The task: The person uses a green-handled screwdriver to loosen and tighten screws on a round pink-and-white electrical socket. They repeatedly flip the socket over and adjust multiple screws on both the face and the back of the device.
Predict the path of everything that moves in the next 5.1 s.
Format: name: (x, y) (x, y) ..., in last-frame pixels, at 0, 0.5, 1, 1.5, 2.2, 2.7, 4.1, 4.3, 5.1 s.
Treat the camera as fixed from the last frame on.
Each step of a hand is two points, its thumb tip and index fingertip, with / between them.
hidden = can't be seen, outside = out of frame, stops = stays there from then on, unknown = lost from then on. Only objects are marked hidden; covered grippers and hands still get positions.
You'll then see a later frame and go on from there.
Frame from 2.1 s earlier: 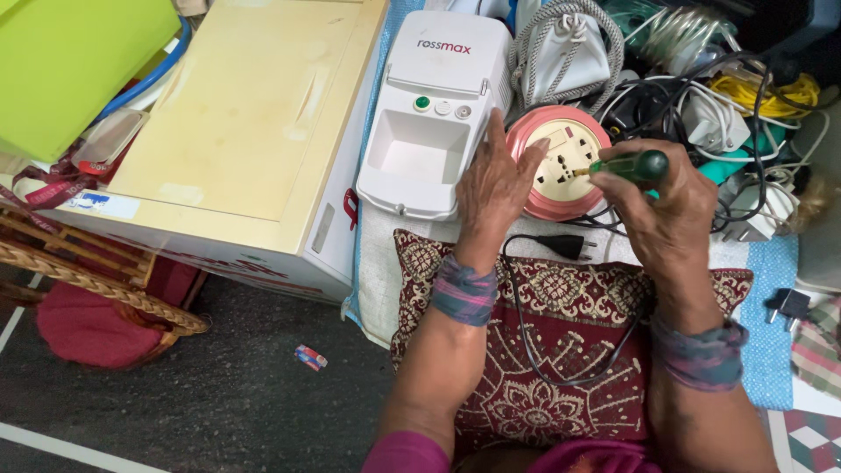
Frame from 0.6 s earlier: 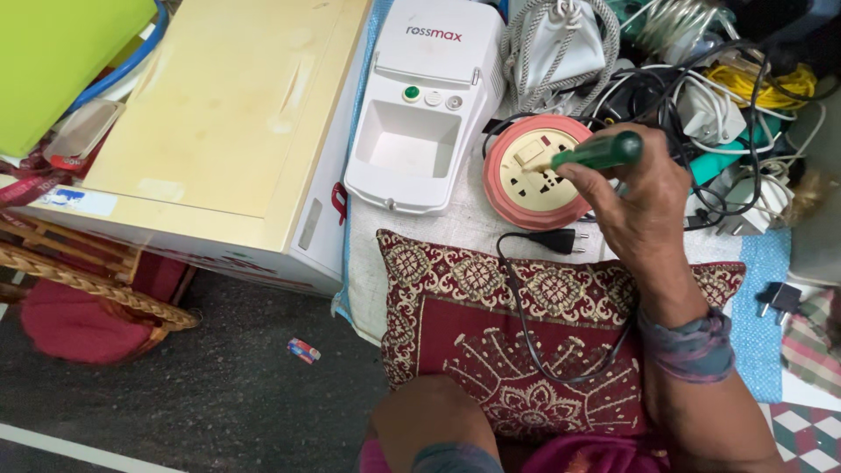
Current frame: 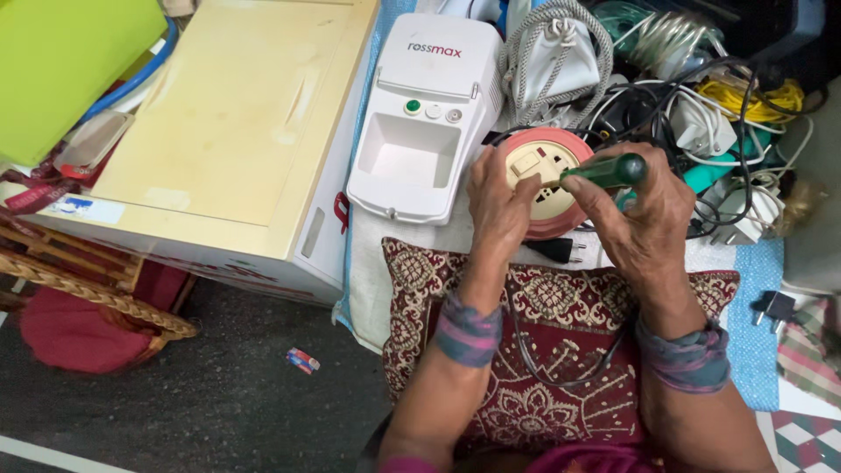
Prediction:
round pink-and-white socket reel: (547, 181) (560, 172) (554, 149) (556, 150) (560, 151) stops
green-handled screwdriver: (599, 173) (630, 161) (648, 158) (639, 170) (622, 165) (606, 171) (592, 182) (578, 182) (610, 174)
left hand: (536, 165)/(499, 126) (537, 168)/(488, 139) (548, 130)/(493, 108) (538, 139)/(502, 116) (521, 126)/(514, 117) stops
right hand: (565, 177)/(605, 158) (605, 157)/(633, 149) (633, 156)/(652, 147) (624, 161)/(648, 155) (602, 161)/(627, 151) (574, 172)/(598, 154) (576, 191)/(597, 159) (559, 195)/(579, 163) (588, 167)/(625, 155)

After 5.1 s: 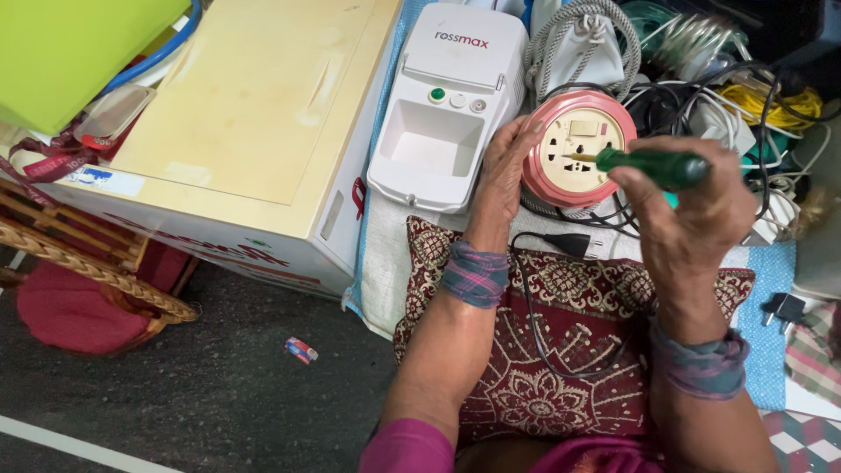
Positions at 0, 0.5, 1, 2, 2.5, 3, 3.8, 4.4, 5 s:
green-handled screwdriver: (637, 163) (605, 150) (644, 165) (656, 155) (626, 154) (671, 179) (636, 169) stops
right hand: (615, 155)/(654, 143) (575, 147)/(622, 124) (621, 144)/(657, 136) (640, 146)/(682, 141) (611, 157)/(623, 135) (655, 153)/(688, 159) (611, 175)/(637, 159) (623, 166)/(646, 157) (620, 173)/(650, 160)

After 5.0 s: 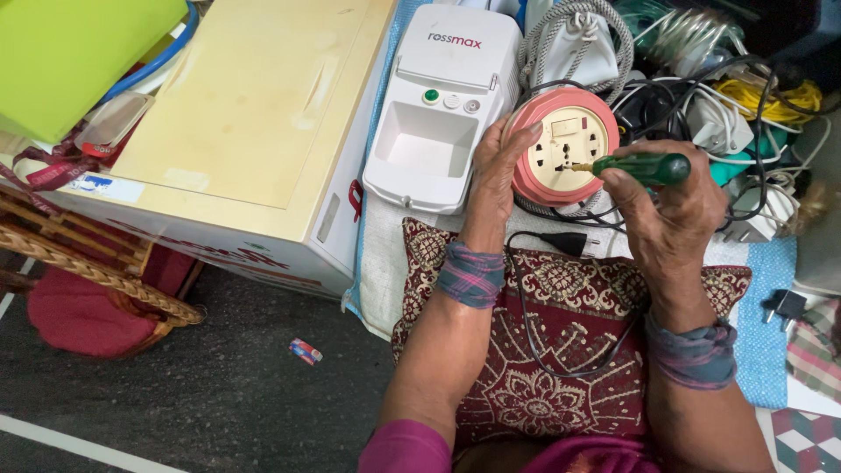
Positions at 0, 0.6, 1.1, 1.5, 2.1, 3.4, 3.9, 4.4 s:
green-handled screwdriver: (628, 168) (625, 172) (617, 171) (642, 156) (606, 167) (665, 154) (646, 165) (646, 159)
left hand: (539, 124)/(523, 106) (537, 118)/(529, 103) (539, 120)/(531, 102) (524, 115)/(522, 101) (536, 121)/(525, 105) stops
right hand: (609, 172)/(639, 158) (602, 176)/(634, 155) (597, 176)/(628, 155) (615, 164)/(637, 141) (586, 173)/(600, 152) (649, 144)/(665, 140) (634, 161)/(647, 153) (634, 150)/(641, 141)

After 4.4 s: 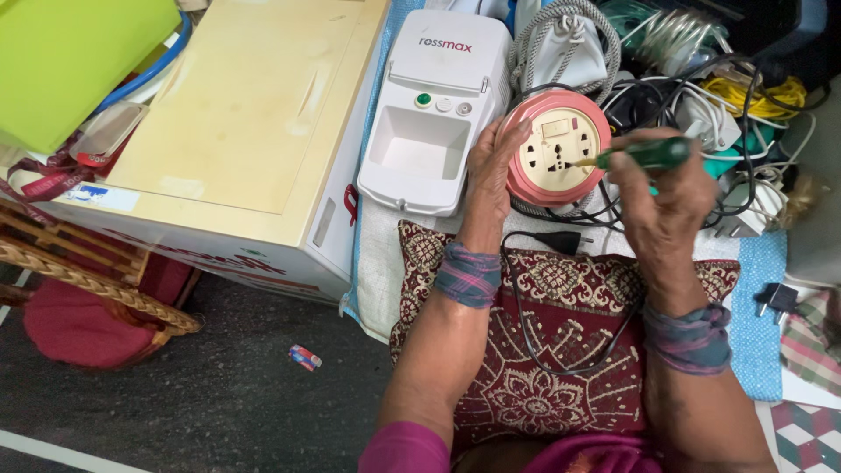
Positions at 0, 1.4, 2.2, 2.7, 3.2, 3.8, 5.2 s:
round pink-and-white socket reel: (556, 146) (558, 146) (558, 147) (558, 148) (557, 149) (557, 147) (575, 120)
green-handled screwdriver: (633, 156) (630, 162) (642, 156) (616, 158) (608, 151) (605, 159) (697, 122)
right hand: (621, 148)/(628, 139) (609, 155)/(632, 151) (631, 151)/(650, 142) (598, 153)/(610, 144) (592, 151)/(606, 140) (589, 160)/(602, 151) (705, 107)/(700, 117)

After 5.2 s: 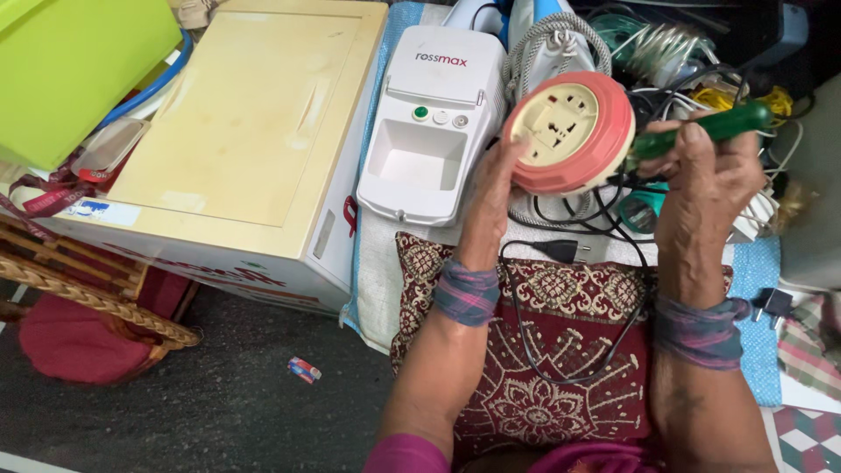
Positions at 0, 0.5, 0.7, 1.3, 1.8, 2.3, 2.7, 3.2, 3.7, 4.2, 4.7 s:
round pink-and-white socket reel: (569, 133) (578, 154) (559, 165) (575, 165) (563, 152) stops
green-handled screwdriver: (686, 134) (637, 152) (592, 153) (631, 152) (674, 156) (623, 141) (609, 124) (620, 119) (611, 114) (625, 106) (607, 111)
left hand: (520, 140)/(514, 130) (540, 142)/(572, 153) (513, 143)/(566, 142) (542, 165)/(570, 138) (531, 158)/(517, 130) (548, 168)/(518, 116) (550, 166)/(517, 114) (548, 168)/(518, 114) (549, 170)/(519, 117) stops
right hand: (692, 120)/(688, 129) (618, 152)/(632, 147) (583, 164)/(606, 153) (620, 143)/(655, 128) (697, 139)/(717, 122) (623, 150)/(658, 128) (604, 126)/(627, 107) (619, 132)/(629, 111) (613, 125)/(623, 94) (623, 100)/(642, 82) (592, 105)/(629, 87)

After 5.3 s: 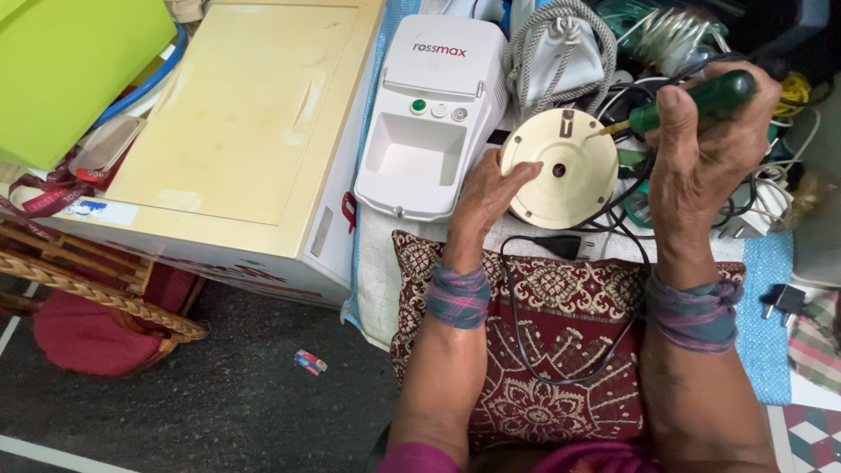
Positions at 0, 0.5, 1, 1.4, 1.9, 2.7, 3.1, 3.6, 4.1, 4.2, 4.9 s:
round pink-and-white socket reel: (559, 168) (561, 171) (563, 174) (562, 172) (563, 172) (560, 171) (561, 171) (561, 171) (560, 169) (560, 168) (538, 145)
green-handled screwdriver: (675, 109) (667, 101) (670, 109) (689, 100) (673, 103) (668, 112) (648, 97) (618, 65) (625, 68) (639, 65) (672, 131)
left hand: (538, 165)/(513, 156) (545, 157)/(513, 143) (546, 163)/(516, 148) (546, 161)/(518, 148) (543, 158)/(514, 145) (543, 154)/(516, 143) (544, 155)/(520, 139) (543, 157)/(519, 137) (542, 154)/(518, 137) (543, 154)/(519, 137) (513, 129)/(493, 111)
right hand: (674, 91)/(705, 84) (659, 83)/(684, 80) (656, 100)/(682, 88) (667, 96)/(715, 79) (661, 97)/(685, 92) (653, 100)/(696, 73) (646, 96)/(669, 89) (613, 86)/(633, 80) (629, 81)/(641, 62) (644, 72)/(651, 62) (652, 145)/(648, 138)

